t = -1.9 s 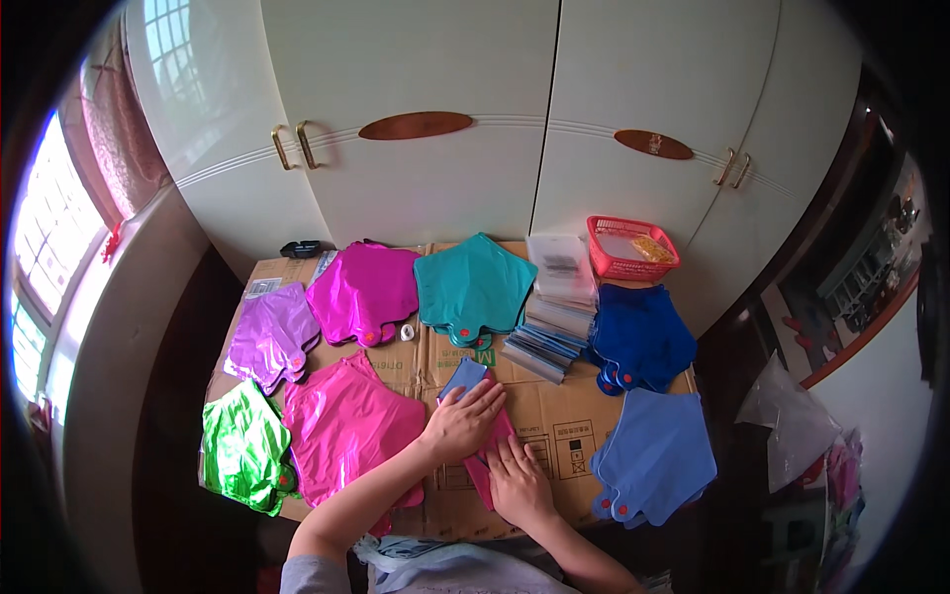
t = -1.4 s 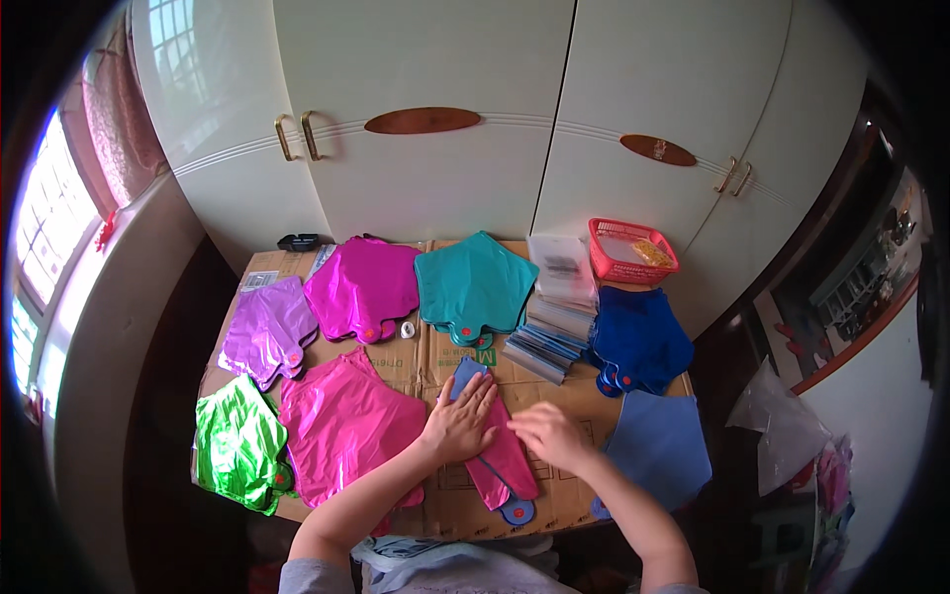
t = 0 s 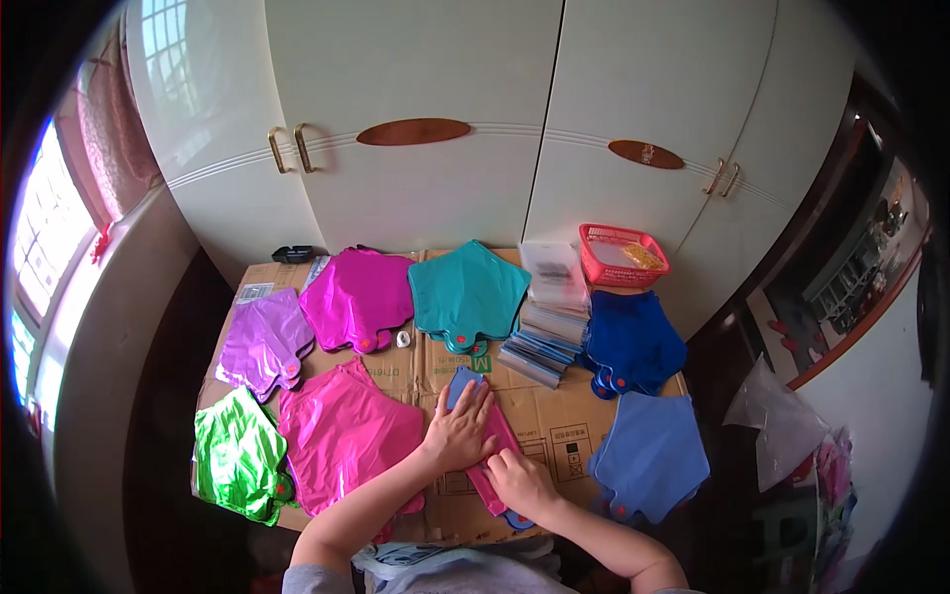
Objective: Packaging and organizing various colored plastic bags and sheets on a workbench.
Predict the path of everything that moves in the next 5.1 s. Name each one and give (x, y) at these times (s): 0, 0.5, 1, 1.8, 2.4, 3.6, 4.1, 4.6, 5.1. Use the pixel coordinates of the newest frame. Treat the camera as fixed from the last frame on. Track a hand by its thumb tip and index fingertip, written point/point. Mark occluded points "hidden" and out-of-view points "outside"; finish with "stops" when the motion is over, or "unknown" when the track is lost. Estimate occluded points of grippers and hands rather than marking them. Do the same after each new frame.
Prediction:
folded pink and blue foil balloon bundle: (488, 444) (485, 443) (481, 444) (480, 441) (481, 441) (482, 442) (497, 462) (506, 469) (506, 478)
left hand: (496, 438)/(488, 392) (478, 397)/(470, 360) (470, 433)/(446, 401) (464, 448)/(447, 437) (465, 451)/(449, 442) (463, 449)/(457, 436) (462, 460)/(477, 445) (467, 465)/(479, 448) (464, 473)/(480, 450)
right hand: (488, 470)/(499, 470) (489, 473)/(486, 454) (489, 475)/(484, 452) (485, 465)/(491, 442) (485, 464)/(497, 441) (486, 465)/(497, 440) (482, 466)/(490, 444) (520, 443)/(508, 422) (512, 446)/(493, 437)

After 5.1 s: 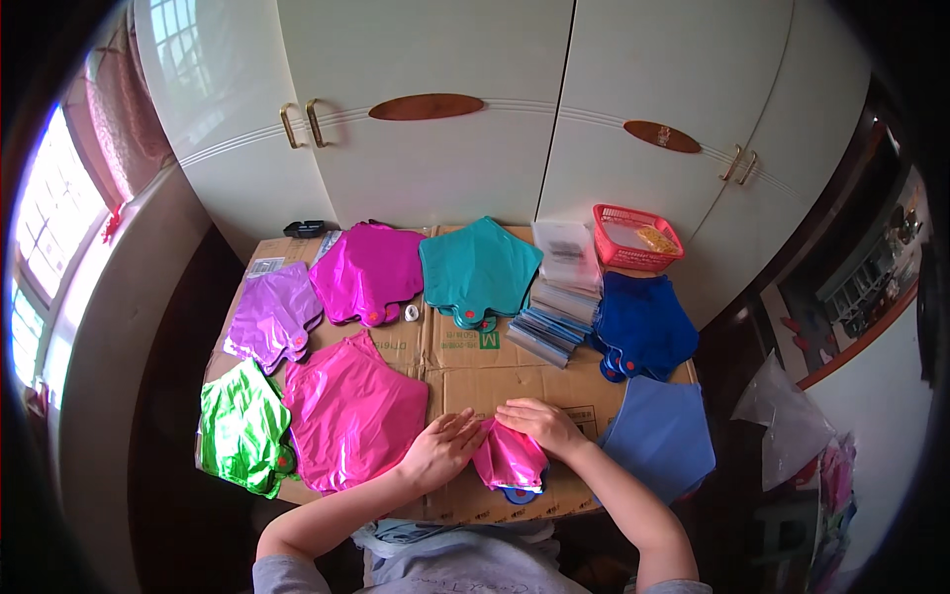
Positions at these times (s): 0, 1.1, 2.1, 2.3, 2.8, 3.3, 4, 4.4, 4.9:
folded pink and blue foil balloon bundle: (509, 457) (505, 454) (506, 454) (507, 454) (511, 452) (510, 452) (513, 506) (498, 477) (489, 464)
left hand: (467, 451)/(484, 427) (460, 467)/(461, 441) (459, 453)/(468, 440) (460, 458)/(474, 441) (461, 465)/(476, 440) (480, 489)/(486, 461) (487, 531)/(503, 520) (477, 475)/(478, 476) (463, 465)/(463, 464)
right hand: (517, 425)/(499, 415) (517, 426)/(499, 416) (514, 425)/(499, 414) (514, 424)/(499, 415) (530, 443)/(509, 435) (533, 442)/(512, 438) (538, 526)/(521, 498) (525, 473)/(529, 478) (519, 460)/(513, 454)

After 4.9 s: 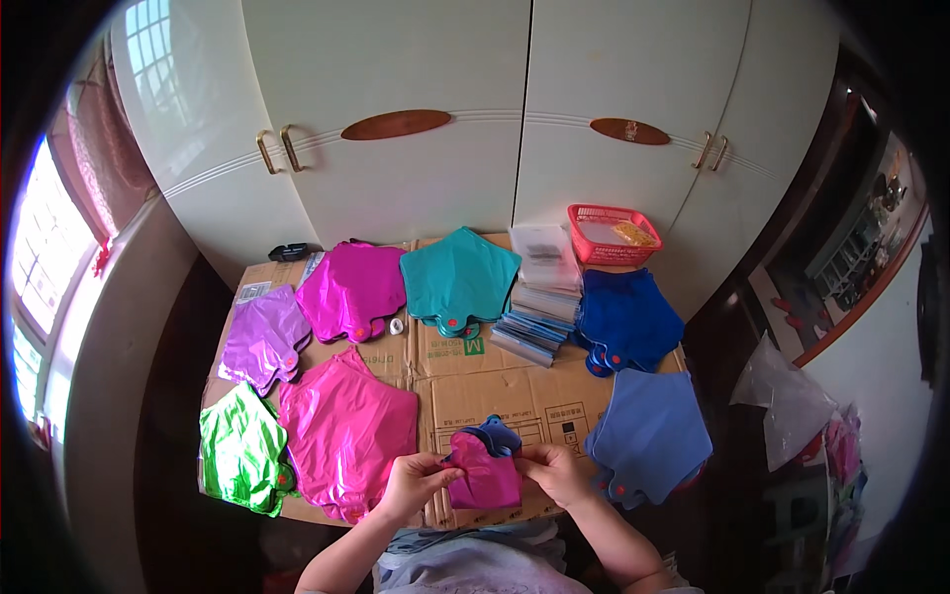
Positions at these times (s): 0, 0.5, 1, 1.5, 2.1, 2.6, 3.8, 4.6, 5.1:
folded pink and blue foil balloon bundle: (484, 468) (482, 466) (483, 465) (487, 452) (486, 443) (483, 435) (478, 430) (483, 418) (481, 422)
left hand: (457, 470)/(458, 469) (458, 467)/(452, 468) (458, 464)/(454, 463) (458, 445)/(461, 447) (453, 437)/(451, 424) (454, 419)/(456, 417) (462, 453)/(466, 432) (447, 384)/(442, 369) (451, 386)/(444, 366)
right hand: (513, 461)/(507, 456) (509, 459)/(511, 455) (503, 460)/(504, 449) (508, 436)/(509, 442) (502, 419)/(503, 411) (504, 412)/(502, 412) (518, 427)/(506, 421) (486, 364)/(491, 355) (463, 443)/(473, 402)

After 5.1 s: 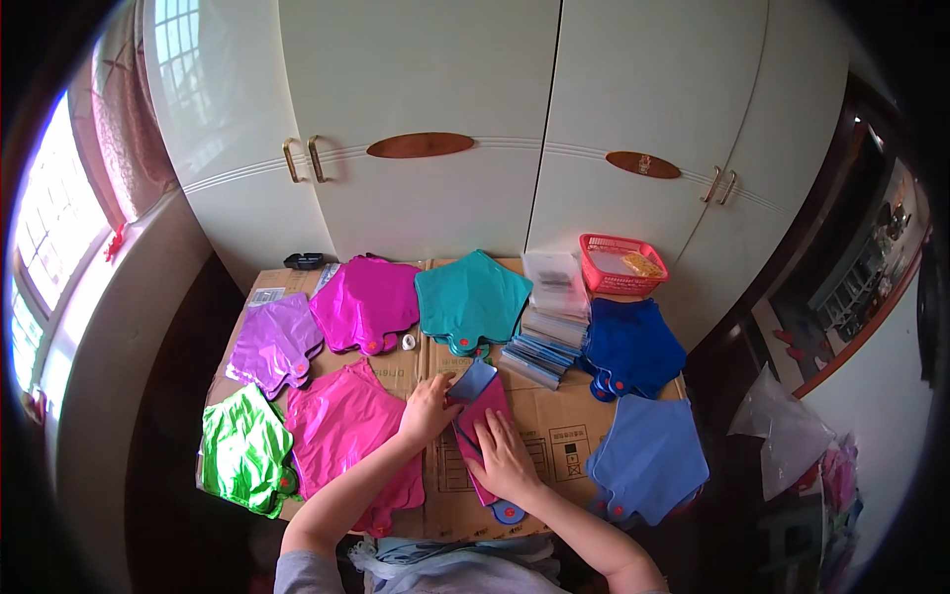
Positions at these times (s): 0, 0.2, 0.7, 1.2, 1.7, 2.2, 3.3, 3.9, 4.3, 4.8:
left hand: (458, 404)/(453, 383) (446, 425)/(446, 404) (473, 467)/(460, 422) (480, 490)/(481, 421) (483, 496)/(497, 428) (485, 507)/(496, 436) (488, 503)/(478, 447) (469, 430)/(460, 427) (471, 431)/(462, 429) (476, 432)/(468, 436)
right hand: (467, 459)/(479, 420) (472, 456)/(483, 416) (484, 455)/(494, 413) (498, 438)/(498, 414) (538, 413)/(547, 400) (537, 442)/(539, 420) (497, 475)/(495, 445) (496, 476)/(493, 450) (504, 477)/(506, 448) (506, 474)/(508, 447)

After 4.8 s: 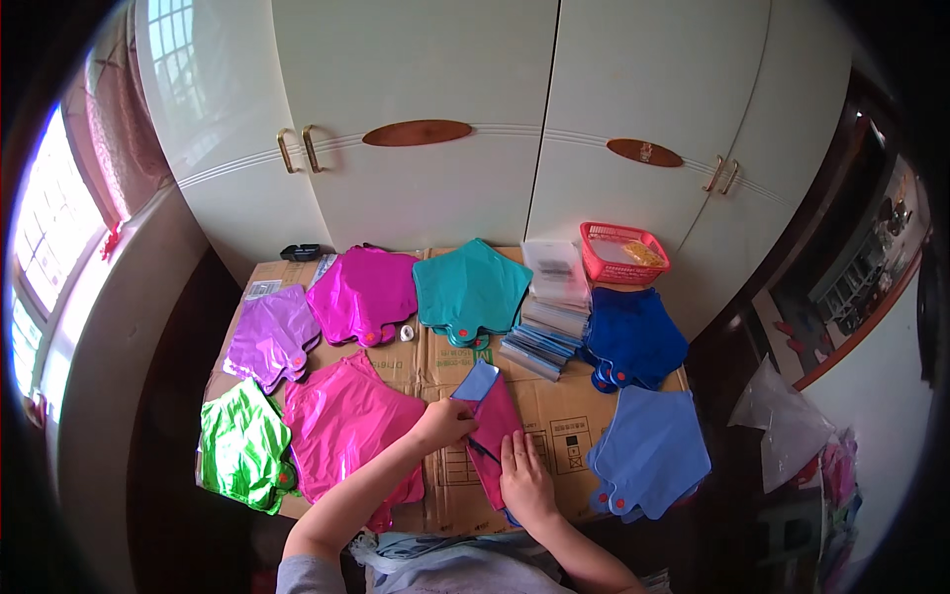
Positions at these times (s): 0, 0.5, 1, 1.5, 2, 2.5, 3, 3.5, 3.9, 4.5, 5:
left hand: (477, 424)/(469, 428) (478, 430)/(468, 426) (480, 433)/(468, 410) (481, 433)/(468, 411) (476, 487)/(495, 455) (493, 487)/(499, 433) (491, 489)/(490, 418) (489, 489)/(488, 417) (491, 488)/(474, 430) (488, 437)/(478, 426) (479, 422)/(468, 419)
right hand: (508, 467)/(509, 439) (520, 464)/(522, 439) (522, 467)/(519, 442) (518, 469)/(517, 438) (539, 441)/(545, 426) (538, 437)/(546, 427) (542, 436)/(560, 427) (513, 461)/(516, 427) (502, 462)/(505, 431) (495, 460)/(500, 437) (493, 460)/(499, 439)

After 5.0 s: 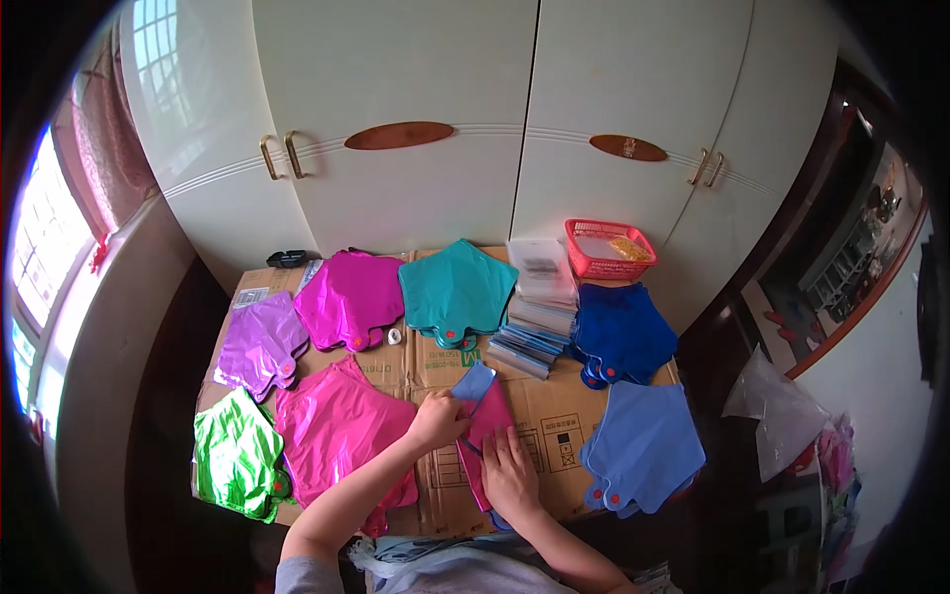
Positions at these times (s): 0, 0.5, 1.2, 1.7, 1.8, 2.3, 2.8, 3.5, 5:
left hand: (470, 423)/(458, 420) (467, 422)/(458, 414) (475, 420)/(474, 406) (504, 436)/(508, 412) (505, 432)/(508, 407) (503, 408)/(500, 381) (503, 401)/(496, 367) (497, 405)/(498, 369) (469, 415)/(430, 374)
right hand: (485, 460)/(490, 439) (484, 461)/(489, 440) (482, 464)/(489, 440) (480, 467)/(488, 444) (480, 465)/(487, 443) (482, 466)/(487, 442) (482, 479)/(491, 450) (508, 428)/(509, 419) (485, 470)/(491, 461)

